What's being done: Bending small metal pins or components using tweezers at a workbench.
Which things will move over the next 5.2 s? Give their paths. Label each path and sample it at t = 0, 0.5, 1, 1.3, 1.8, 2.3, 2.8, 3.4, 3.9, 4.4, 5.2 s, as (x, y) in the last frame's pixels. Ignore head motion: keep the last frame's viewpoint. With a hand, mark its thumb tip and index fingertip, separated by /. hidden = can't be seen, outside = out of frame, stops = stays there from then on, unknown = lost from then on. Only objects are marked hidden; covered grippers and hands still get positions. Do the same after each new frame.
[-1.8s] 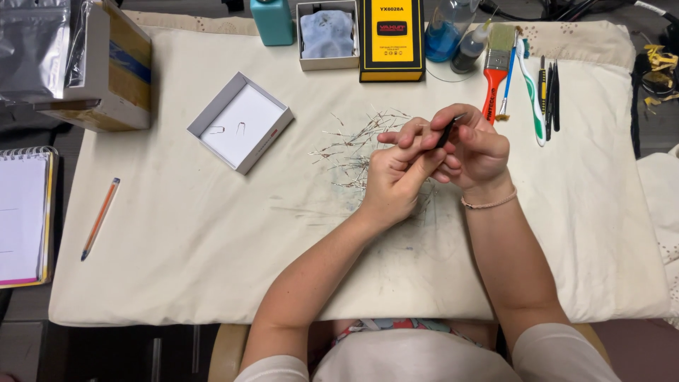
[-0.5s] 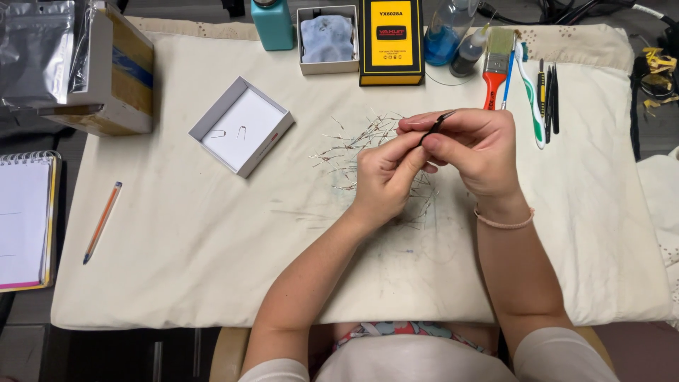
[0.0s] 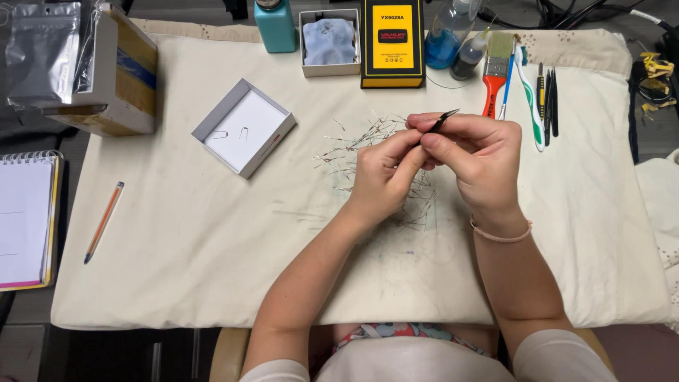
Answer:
black curved tweezers: (433, 129) (425, 152) (389, 179) (390, 179) (390, 180) (379, 184) (423, 136) (411, 154) (306, 94) (248, 98) (244, 94)
small wire-lead diode: (455, 111) (451, 121) (400, 142) (402, 139) (397, 140) (399, 141) (451, 91) (423, 95) (271, 90) hidden hidden
left hand: (424, 144)/(433, 139) (412, 184)/(429, 127) (377, 151)/(402, 153) (385, 156)/(404, 154) (382, 166)/(399, 158) (375, 165)/(391, 159) (408, 173)/(414, 128) (413, 171)/(421, 172) (303, 88)/(314, 86) (238, 97)/(247, 93) (234, 94)/(244, 88)
right hand: (423, 137)/(423, 126) (419, 152)/(419, 144) (384, 171)/(383, 158) (385, 170)/(383, 154) (381, 174)/(382, 159) (370, 182)/(378, 159) (419, 122)/(463, 99) (408, 130)/(436, 98) (393, 127)/(398, 107) (387, 164)/(386, 154) (383, 161)/(385, 159)

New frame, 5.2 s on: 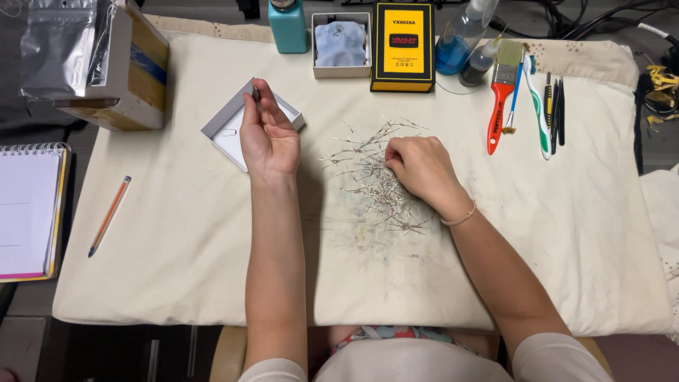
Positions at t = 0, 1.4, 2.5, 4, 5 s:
black curved tweezers: (256, 94) (327, 98) (395, 125) (440, 144) (441, 148)
small wire-lead diode: hidden (397, 149) (413, 134) (454, 115) (454, 119)
left hand: (246, 95)/(256, 89) (327, 91)/(337, 94) (413, 136)/(410, 124) (446, 153)/(451, 139) (446, 153)/(452, 146)
right hand: (391, 165)/(392, 163) (408, 153)/(408, 146) (419, 141)/(410, 127) (465, 114)/(466, 111) (464, 121)/(467, 119)

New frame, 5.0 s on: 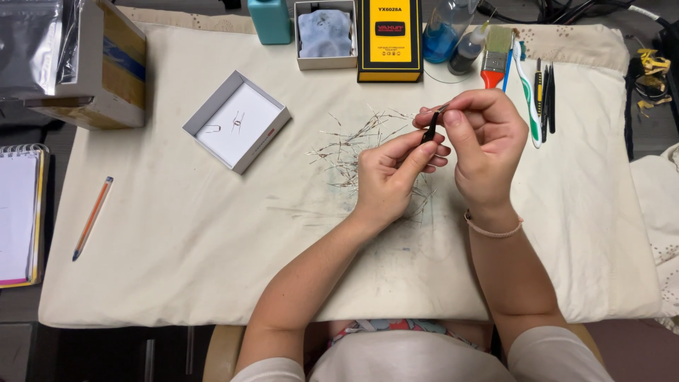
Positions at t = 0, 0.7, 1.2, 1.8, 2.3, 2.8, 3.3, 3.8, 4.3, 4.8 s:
black curved tweezers: (428, 138) (448, 154) (442, 148) (444, 148) (444, 150) (442, 145) (430, 142) (431, 144) (428, 141) (375, 120)
small wire-lead diode: (440, 108) (465, 133) (457, 128) (457, 129) (459, 130) (458, 124) (447, 117) (450, 119) (449, 115) (367, 78)
left hand: (433, 144)/(439, 136) (450, 162)/(458, 165) (446, 157)/(452, 155) (449, 159)/(454, 159) (451, 161)/(456, 153) (447, 158)/(452, 145) (432, 151)/(439, 138) (436, 151)/(441, 142) (431, 148)/(436, 138) (380, 111)/(389, 107)
right hand: (449, 110)/(453, 108) (498, 113)/(452, 125) (483, 120)/(441, 129) (472, 127)/(435, 131) (464, 133)/(433, 145) (457, 138)/(433, 149) (444, 141)/(439, 117) (445, 128)/(448, 125) (445, 131)/(445, 137) (414, 133)/(419, 127)

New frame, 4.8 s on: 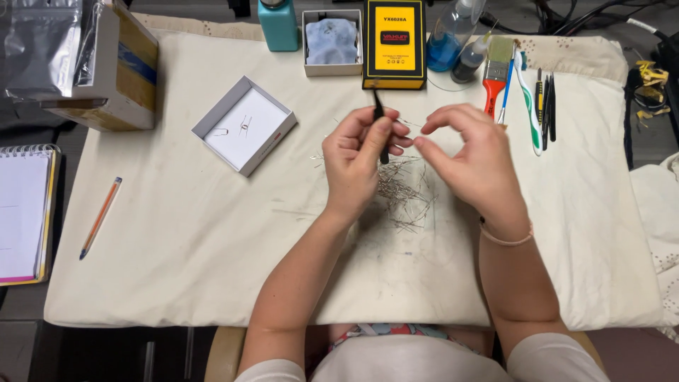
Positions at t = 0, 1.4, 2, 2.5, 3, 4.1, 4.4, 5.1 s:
black curved tweezers: (381, 125) (247, 110) (264, 108) (343, 104) (420, 138) (428, 146) (449, 157) (445, 155)
small wire-lead diode: hidden hidden hidden (409, 129) (455, 99) (441, 118) (464, 137) (459, 135)
left hand: (385, 117)/(395, 113) (233, 114)/(244, 109) (249, 102)/(261, 100) (345, 97)/(352, 86) (430, 147)/(432, 130) (432, 151)/(441, 144) (452, 168)/(460, 164) (447, 165)/(456, 167)
right hand: (418, 139)/(423, 133) (388, 186)/(391, 175) (407, 157)/(397, 155) (423, 136)/(413, 132) (476, 100)/(474, 101) (462, 117)/(464, 99) (477, 139)/(442, 148) (468, 138)/(439, 138)

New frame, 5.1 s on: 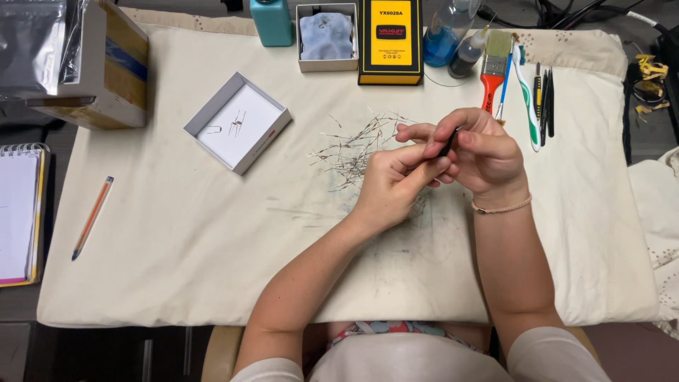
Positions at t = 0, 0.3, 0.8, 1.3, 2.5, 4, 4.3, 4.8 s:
black curved tweezers: (445, 150) (445, 148) (447, 154) (445, 151) (423, 139) (238, 105) (236, 105) (261, 104)
small wire-lead diode: (458, 128) (459, 127) (462, 133) (463, 128) (442, 113) hidden hidden hidden
left hand: (447, 159)/(455, 161) (447, 160)/(455, 156) (449, 165)/(457, 157) (449, 163)/(456, 156) (426, 150)/(433, 138) (227, 110)/(244, 83) (223, 109)/(242, 81) (250, 95)/(260, 89)
right hand: (468, 132)/(438, 132) (461, 136)/(438, 130) (465, 146)/(441, 138) (462, 141)/(438, 117) (456, 99)/(420, 96) (400, 159)/(393, 168) (376, 203)/(395, 167) (380, 201)/(395, 168)

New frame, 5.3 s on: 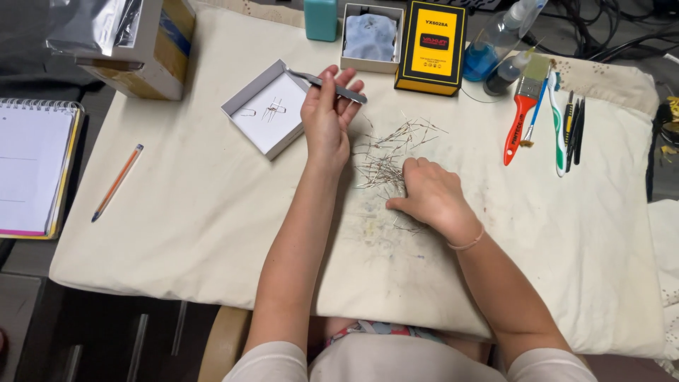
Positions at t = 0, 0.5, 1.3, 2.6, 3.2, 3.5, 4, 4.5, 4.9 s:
black curved tweezers: (330, 87) (380, 100) (380, 97) (393, 109) (405, 121) (405, 116) (461, 151) stops
small wire-lead diode: hidden hidden hidden (423, 135) (430, 138) (441, 129) (485, 105) (472, 118) (485, 124)
left hand: (327, 74)/(335, 70) (390, 92)/(397, 86) (394, 97)/(400, 91) (412, 113)/(417, 102) (420, 130)/(424, 117) (420, 123)/(423, 100) (471, 162)/(480, 152) (464, 159)/(473, 156) (466, 162)/(476, 163)
right hand: (387, 203)/(411, 181) (415, 173)/(413, 174) (416, 200)/(444, 170) (433, 142)/(425, 137) (441, 141)/(437, 137) (460, 134)/(455, 131) (509, 114)/(501, 109) (493, 121)/(489, 118) (539, 126)/(487, 110)

